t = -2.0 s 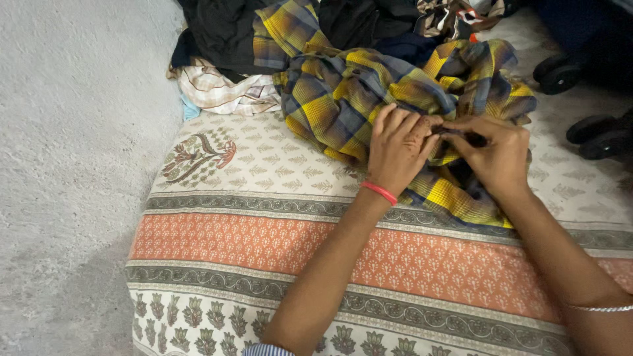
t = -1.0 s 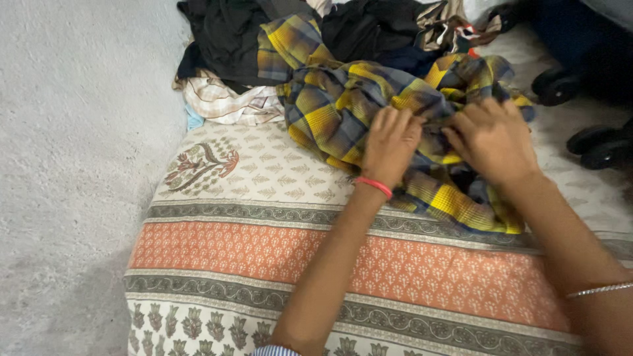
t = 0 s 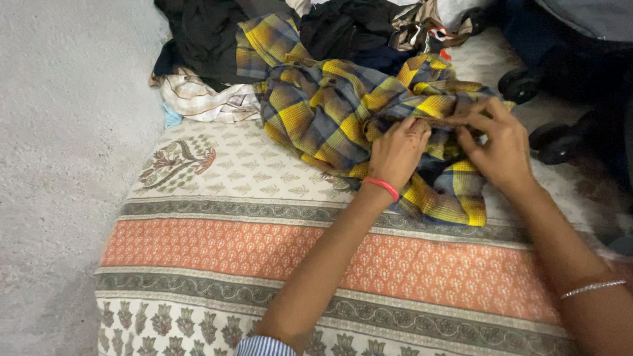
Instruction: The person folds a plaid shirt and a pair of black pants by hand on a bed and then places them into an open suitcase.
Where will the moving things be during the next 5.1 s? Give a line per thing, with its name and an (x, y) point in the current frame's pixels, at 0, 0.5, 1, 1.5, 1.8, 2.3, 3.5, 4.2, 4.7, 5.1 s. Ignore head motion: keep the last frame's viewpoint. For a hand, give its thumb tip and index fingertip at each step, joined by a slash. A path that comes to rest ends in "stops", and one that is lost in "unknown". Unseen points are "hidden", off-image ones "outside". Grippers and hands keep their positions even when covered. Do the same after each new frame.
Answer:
yellow and grey plaid shirt: (374, 119) (376, 118) (380, 117) (376, 115) (376, 115) (376, 116) (372, 120) (375, 115) (379, 143) (361, 146)
left hand: (431, 134)/(424, 130) (433, 153)/(430, 137) (436, 149)/(425, 140) (435, 146)/(420, 133) (433, 144)/(418, 130) (430, 144)/(416, 128) (431, 146)/(433, 130) (417, 136)/(417, 131) (336, 128)/(319, 84) (311, 148)/(303, 149)
right hand: (459, 133)/(454, 121) (450, 136)/(456, 131) (443, 150)/(446, 140) (441, 148)/(442, 141) (438, 151)/(443, 138) (438, 151)/(442, 136) (439, 148)/(449, 143) (504, 128)/(491, 132) (412, 127)/(439, 78) (429, 162)/(423, 143)

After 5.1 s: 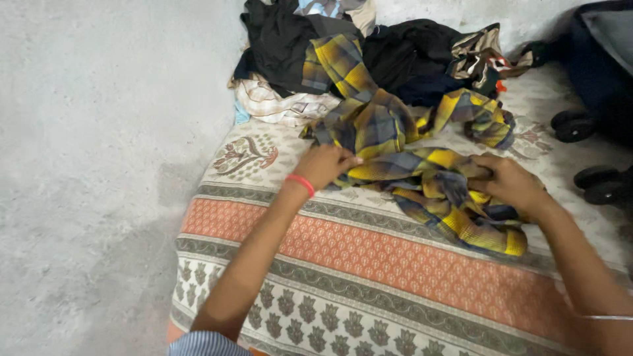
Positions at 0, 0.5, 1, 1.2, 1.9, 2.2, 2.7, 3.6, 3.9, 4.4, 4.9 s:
yellow and grey plaid shirt: (405, 163) (413, 168) (410, 65) (409, 118) (416, 116) (412, 110) (397, 118) (400, 117) (416, 116) (406, 122) (406, 114)
left hand: (359, 159)/(350, 159) (403, 149)/(395, 126) (285, 42)/(285, 32) (285, 118)/(278, 112) (295, 100)/(299, 104) (338, 126)/(333, 117) (289, 94)/(290, 91) (292, 13)/(253, 4) (313, 62)/(295, 48) (315, 109)/(286, 102) (302, 130)/(272, 110)
right hand: (471, 187)/(467, 169) (473, 210)/(464, 174) (529, 100)/(541, 57) (481, 183)/(493, 145) (419, 162)/(423, 144) (385, 129)/(391, 124) (396, 63)/(392, 63) (372, 53)/(391, 25) (365, 115)/(368, 107) (373, 192)/(360, 196) (336, 134)/(337, 129)

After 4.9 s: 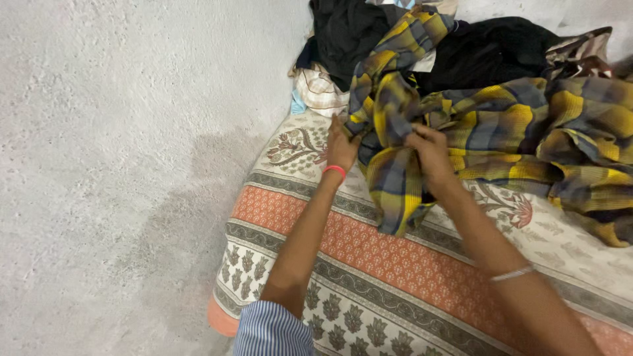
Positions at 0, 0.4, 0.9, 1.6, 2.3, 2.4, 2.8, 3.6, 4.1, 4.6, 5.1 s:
yellow and grey plaid shirt: (480, 133) (470, 140) (447, 133) (430, 133) (440, 132) (436, 131) (453, 119) (479, 161) (474, 171) (479, 192) (474, 203)
left hand: (359, 136)/(332, 113) (366, 135)/(342, 123) (337, 125)/(321, 118) (336, 119)/(321, 114) (379, 135)/(371, 132) (376, 131)/(367, 129) (417, 164)/(405, 144) (377, 201)/(387, 174) (380, 235)/(385, 216) (446, 132)/(445, 123) (441, 128)/(458, 110)
right hand: (400, 146)/(401, 141) (393, 139)/(402, 122) (439, 36)/(456, 14) (401, 102)/(397, 88) (409, 68)/(411, 38) (420, 80)/(421, 56) (476, 156)/(488, 133) outside outside outside (630, 143)/(630, 129)

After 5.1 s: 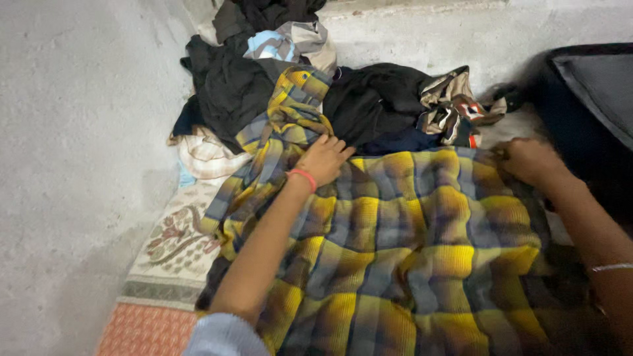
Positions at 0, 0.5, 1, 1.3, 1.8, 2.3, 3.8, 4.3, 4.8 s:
yellow and grey plaid shirt: (386, 242) (392, 225) (396, 248) (389, 239) (376, 235) (386, 243) (371, 247) (363, 255) (370, 243)
left hand: (336, 169)/(349, 148) (313, 135)/(318, 111) (404, 213)/(401, 188) (398, 229)/(393, 204) (395, 224)/(389, 201) (440, 186)/(439, 166) (423, 113)/(417, 120) (491, 121)/(491, 126) (486, 167)/(484, 162)
right hand: (504, 160)/(500, 145) (487, 116)/(498, 103) (552, 188)/(575, 193) (524, 207)/(528, 197) (492, 212)/(517, 209) (585, 218)/(584, 215) (476, 213)/(494, 188) (538, 171)/(540, 168) (575, 221)/(585, 223)

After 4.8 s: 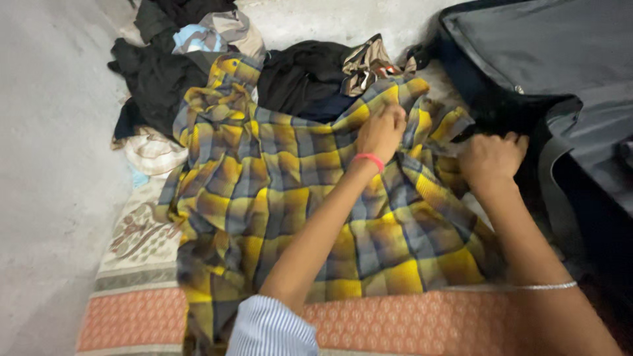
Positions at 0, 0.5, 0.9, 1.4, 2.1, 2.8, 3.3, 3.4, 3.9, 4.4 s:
yellow and grey plaid shirt: (321, 203) (332, 199) (331, 204) (333, 200) (315, 193) (281, 177) (261, 187) (263, 185) (264, 209) (304, 194)
left hand: (400, 121)/(399, 117) (456, 232)/(460, 205) (462, 241)/(466, 221) (446, 225)/(435, 195) (173, 160)/(140, 163) (116, 179)/(86, 179) (160, 220)/(161, 225) (163, 213)/(162, 210) (116, 255)/(88, 257) (272, 210)/(254, 180)
right hand: (471, 152)/(480, 152) (463, 126)/(481, 119) (426, 154)/(445, 154) (492, 139)/(498, 132) (217, 186)/(221, 170) (201, 200)/(190, 171) (165, 266)/(174, 239) (168, 273)/(178, 247) (171, 268)/(158, 264) (347, 175)/(347, 146)

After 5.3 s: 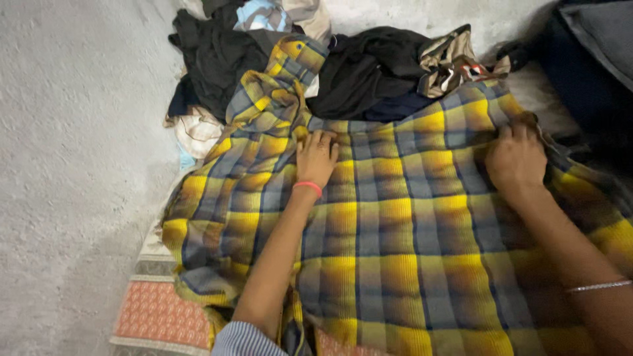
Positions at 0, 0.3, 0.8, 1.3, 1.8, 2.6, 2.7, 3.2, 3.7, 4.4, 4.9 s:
yellow and grey plaid shirt: (381, 222) (371, 217) (374, 237) (375, 240) (370, 235) (378, 222) (375, 219) (378, 225) (351, 209) (325, 207) (363, 223)
left hand: (336, 146)/(333, 134) (317, 128)/(327, 106) (304, 179)/(318, 166) (344, 161)/(340, 160) (337, 135)/(326, 144) (394, 151)/(383, 133) (394, 160)/(384, 132) (370, 160)/(366, 148) (221, 175)/(224, 172) (227, 168)/(238, 164) (211, 155)/(225, 162)
right hand: (489, 145)/(501, 123) (494, 116)/(483, 88) (551, 160)/(531, 134) (512, 148)/(509, 147) (498, 117)/(521, 125) (417, 139)/(428, 132) (431, 145)/(442, 134) (470, 140)/(493, 110) (275, 105)/(290, 110) (256, 80)/(248, 78) (254, 193)/(257, 158)

